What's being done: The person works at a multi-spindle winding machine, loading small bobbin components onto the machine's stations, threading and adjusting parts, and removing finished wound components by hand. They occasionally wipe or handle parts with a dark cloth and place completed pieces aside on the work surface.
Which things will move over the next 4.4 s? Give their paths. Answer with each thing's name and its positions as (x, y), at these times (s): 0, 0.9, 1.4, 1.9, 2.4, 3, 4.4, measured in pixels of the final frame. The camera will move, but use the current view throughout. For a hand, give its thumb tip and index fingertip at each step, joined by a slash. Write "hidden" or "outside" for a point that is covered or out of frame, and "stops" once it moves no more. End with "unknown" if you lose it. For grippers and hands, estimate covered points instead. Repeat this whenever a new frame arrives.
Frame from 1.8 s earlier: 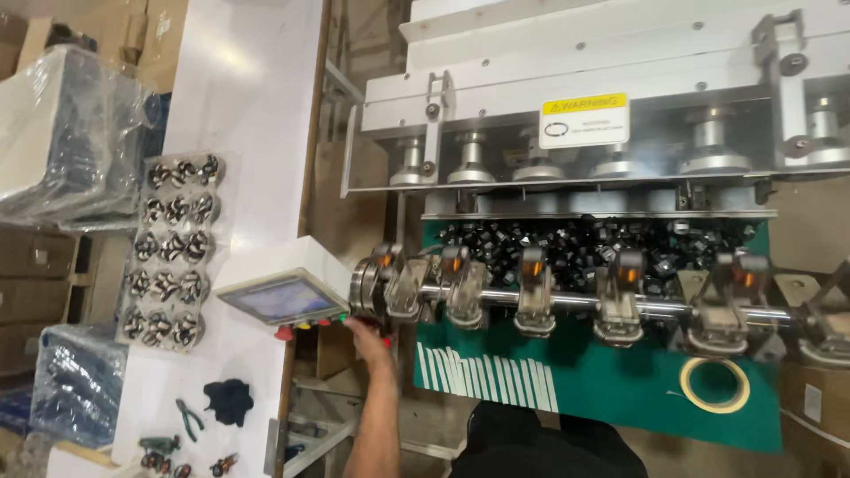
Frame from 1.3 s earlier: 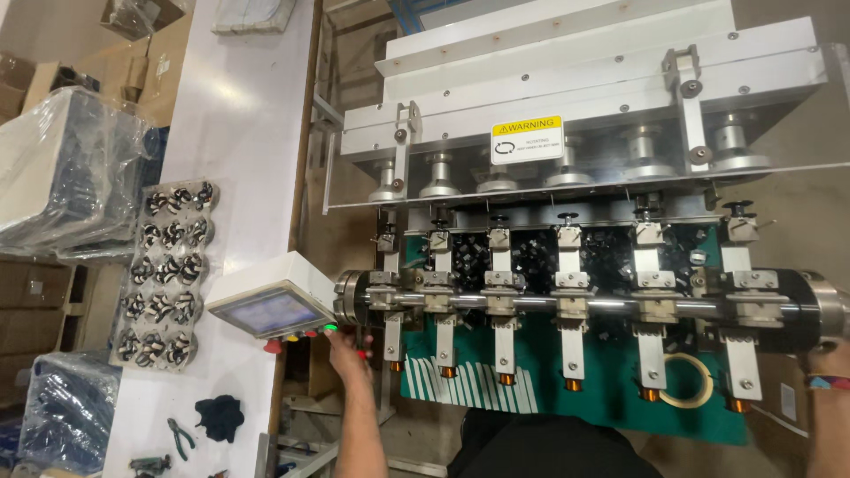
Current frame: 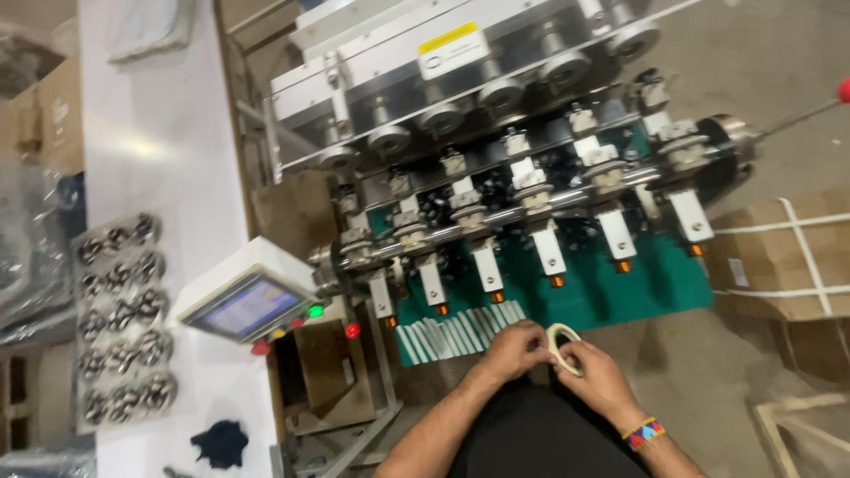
roll of masking tape: (566, 349) (640, 367) (626, 346) (627, 356) (618, 350) (615, 347) (598, 363)
strip of masking tape: hidden (619, 334) (611, 311) (609, 304) stops
strip of masking tape: hidden hidden hidden (607, 337) (602, 307) stops
left hand: (558, 361)/(546, 344) (614, 310)/(602, 302) (614, 292)/(602, 281) (606, 329)/(591, 319) (599, 320)/(583, 284) (590, 297)/(578, 289) (573, 309)/(562, 302)
right hand: (557, 367)/(560, 351) (636, 341)/(623, 362) (618, 323)/(616, 348) (615, 343)/(606, 349) (598, 332)/(600, 338) (603, 327)/(597, 349) (594, 335)/(579, 352)

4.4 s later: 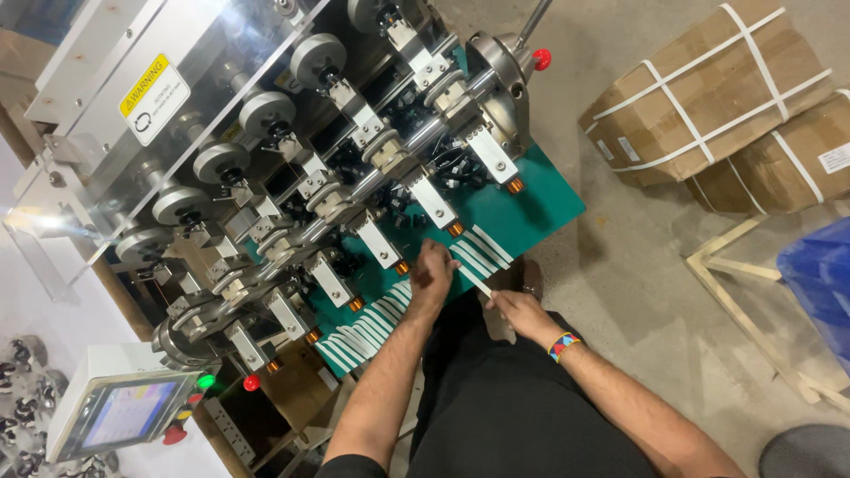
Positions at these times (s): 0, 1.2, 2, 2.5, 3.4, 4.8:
roll of masking tape: (499, 305) (477, 314) (472, 323) (475, 309) (471, 307) (465, 310)
left hand: (463, 261)/(449, 259) (467, 304)/(446, 290) (463, 315)/(446, 303) (438, 272)/(422, 260) (435, 286)/(413, 275) (423, 284)/(411, 275)
right hand: (483, 284)/(479, 302) (452, 315)/(460, 309) (448, 323)/(453, 318) (455, 293)/(464, 316) (446, 310)/(457, 306) (441, 303)/(457, 318)

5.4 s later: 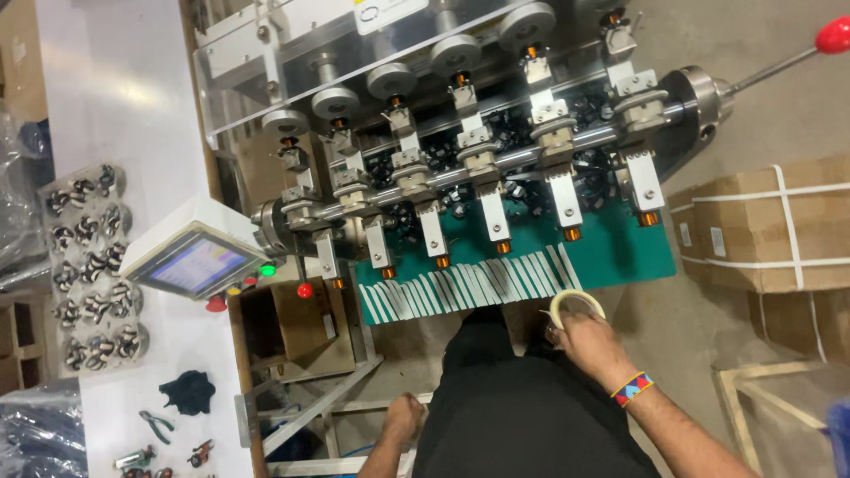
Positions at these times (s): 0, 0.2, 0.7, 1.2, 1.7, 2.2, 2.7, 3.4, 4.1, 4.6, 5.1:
roll of masking tape: (576, 312) (505, 274) (398, 245) stops
black-handled scissors: hidden hidden hidden hidden (838, 172) (677, 61) (841, 70) (616, 97) (564, 116) (577, 193) (503, 144)
left hand: (425, 391)/(421, 395) (433, 407)/(435, 419) (414, 374)/(421, 379) (431, 345)/(433, 348) (556, 177)/(562, 178) (606, 66)/(590, 78) (649, 58)/(643, 56) (532, 63)/(524, 71) (466, 96)/(455, 111) (477, 110)/(477, 112) (395, 114)/(397, 118)
right hand: (556, 331)/(558, 320) (501, 300)/(494, 287) (492, 200)/(491, 181) (574, 184)/(582, 157) outside/(792, 145) (708, 77)/(680, 50) outside/(825, 54) (631, 108)/(610, 73) (588, 142)/(577, 91) (608, 211)/(571, 173) (524, 181)/(515, 128)

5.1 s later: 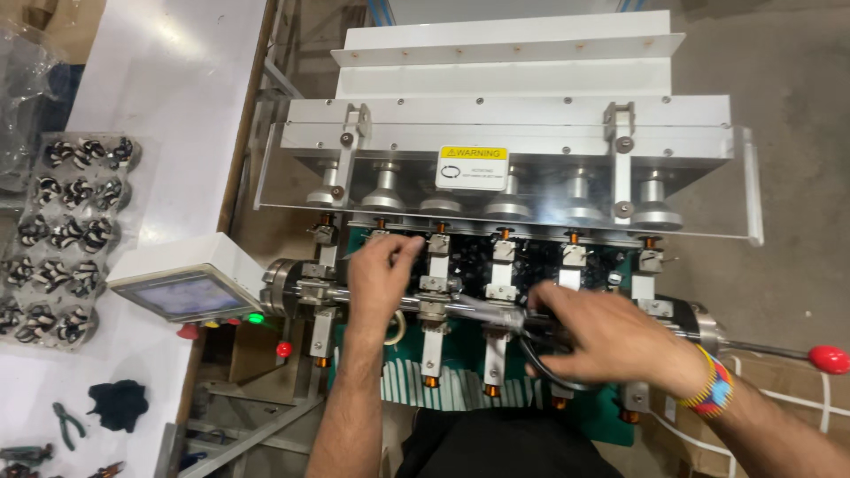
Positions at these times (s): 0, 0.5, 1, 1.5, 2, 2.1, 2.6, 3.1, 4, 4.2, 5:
black-handled scissors: (523, 323) (482, 309) (522, 372) (406, 288) (432, 357) (426, 354) (341, 280) (457, 434) hidden hidden hidden
copper-wound bobbin: (631, 417) (631, 417) (631, 417) (631, 417) (631, 417) (631, 417) (631, 417) (631, 417) (631, 417) (631, 417) (613, 450)
left hand: (434, 246)/(433, 246) (428, 243)/(422, 243) (469, 255)/(465, 260) (380, 256)/(372, 259) (405, 257)/(405, 253) (405, 257)/(405, 252) (313, 248)/(309, 250) (347, 248)/(346, 249) (615, 403)/(644, 387) (611, 396)/(609, 389) (586, 466)/(592, 441)
right hand: (534, 370)/(538, 309) (496, 333)/(492, 291) (545, 399)/(527, 348) (414, 311)/(419, 268) (445, 380)/(440, 336) (437, 378)/(435, 333) (355, 303)/(360, 267) (474, 432)/(481, 417) (549, 425)/(551, 402) (587, 472)/(588, 455) (608, 416)/(592, 440)

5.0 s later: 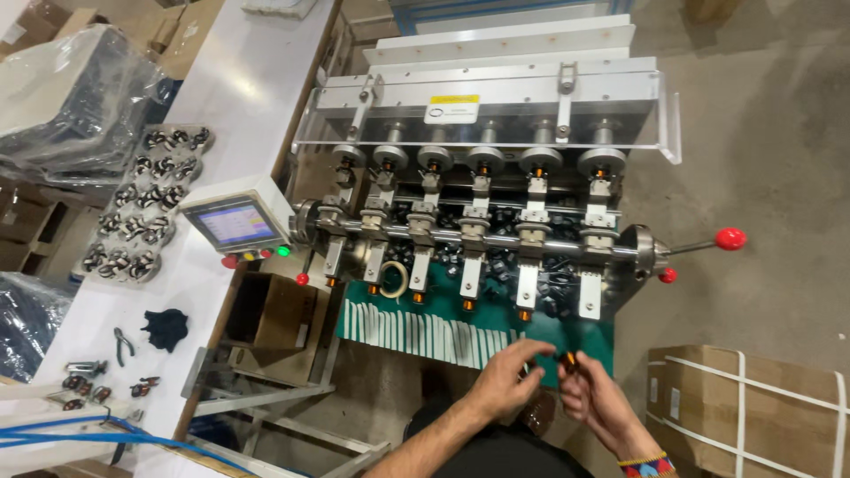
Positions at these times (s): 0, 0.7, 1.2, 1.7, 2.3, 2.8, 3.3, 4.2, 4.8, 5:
copper-wound bobbin: (570, 360) (419, 382) (446, 340) (458, 359) (456, 351) (441, 346) (416, 353) (411, 351) (475, 359) (484, 371)
strip of masking tape: hidden (512, 354) (512, 354) (512, 354) (494, 354) (451, 385) (417, 395) (420, 355) hidden hidden
left hand: (548, 380)/(556, 360) (427, 375)/(444, 365) (449, 348)/(460, 329) (457, 373)/(459, 352) (463, 366)/(459, 341) (441, 365)/(452, 345) (407, 369)/(421, 351) (410, 348)/(428, 349) (472, 376)/(484, 337) (485, 384)/(492, 362)
right hand: (581, 357)/(564, 378) (447, 366)/(449, 371) (430, 369)/(430, 371) (542, 353)/(549, 340) (495, 383)/(498, 373) (452, 359)/(461, 340) (431, 367)/(449, 350) (436, 353)/(435, 337) (487, 363)/(492, 360) (494, 365)/(498, 363)

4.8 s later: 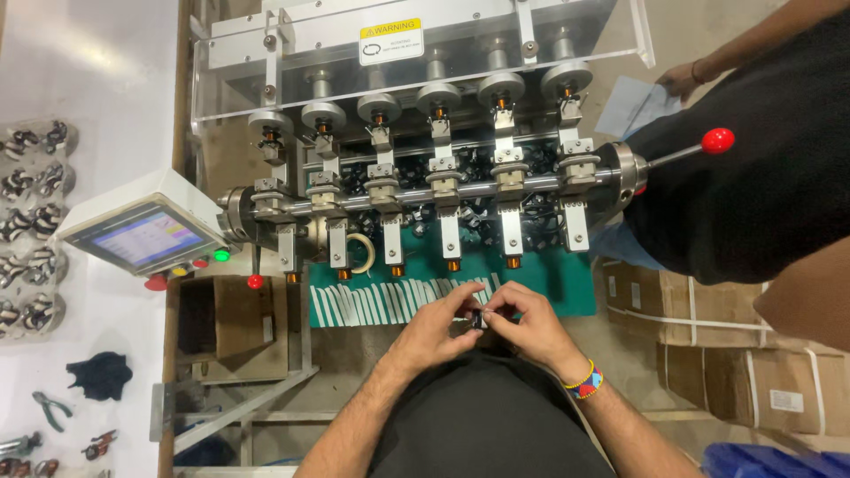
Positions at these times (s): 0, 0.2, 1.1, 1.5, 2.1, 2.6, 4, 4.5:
copper-wound bobbin: (478, 317) (489, 326) (546, 278) (543, 276) stops
copper-wound bobbin: (513, 262) (513, 262) (515, 259) (492, 291) (468, 330) (423, 316) (441, 299) (418, 293)
strip of masking tape: (489, 297) (489, 297) (489, 297) (489, 297) (489, 297) (489, 297) (457, 312) (445, 321)
left hand: (477, 335)/(480, 292) (490, 337)/(491, 313) (516, 236)/(512, 232) (494, 268)/(496, 276) (459, 341)/(471, 313) (420, 326)/(433, 301) (444, 313)/(436, 285) (428, 310)/(428, 286)
right hand: (487, 316)/(490, 311) (496, 317)/(498, 313) (542, 282)/(542, 266) (529, 292)/(523, 273) (482, 305)/(483, 337) (445, 327)/(444, 334) (463, 325)/(463, 312) (446, 333)/(446, 340)

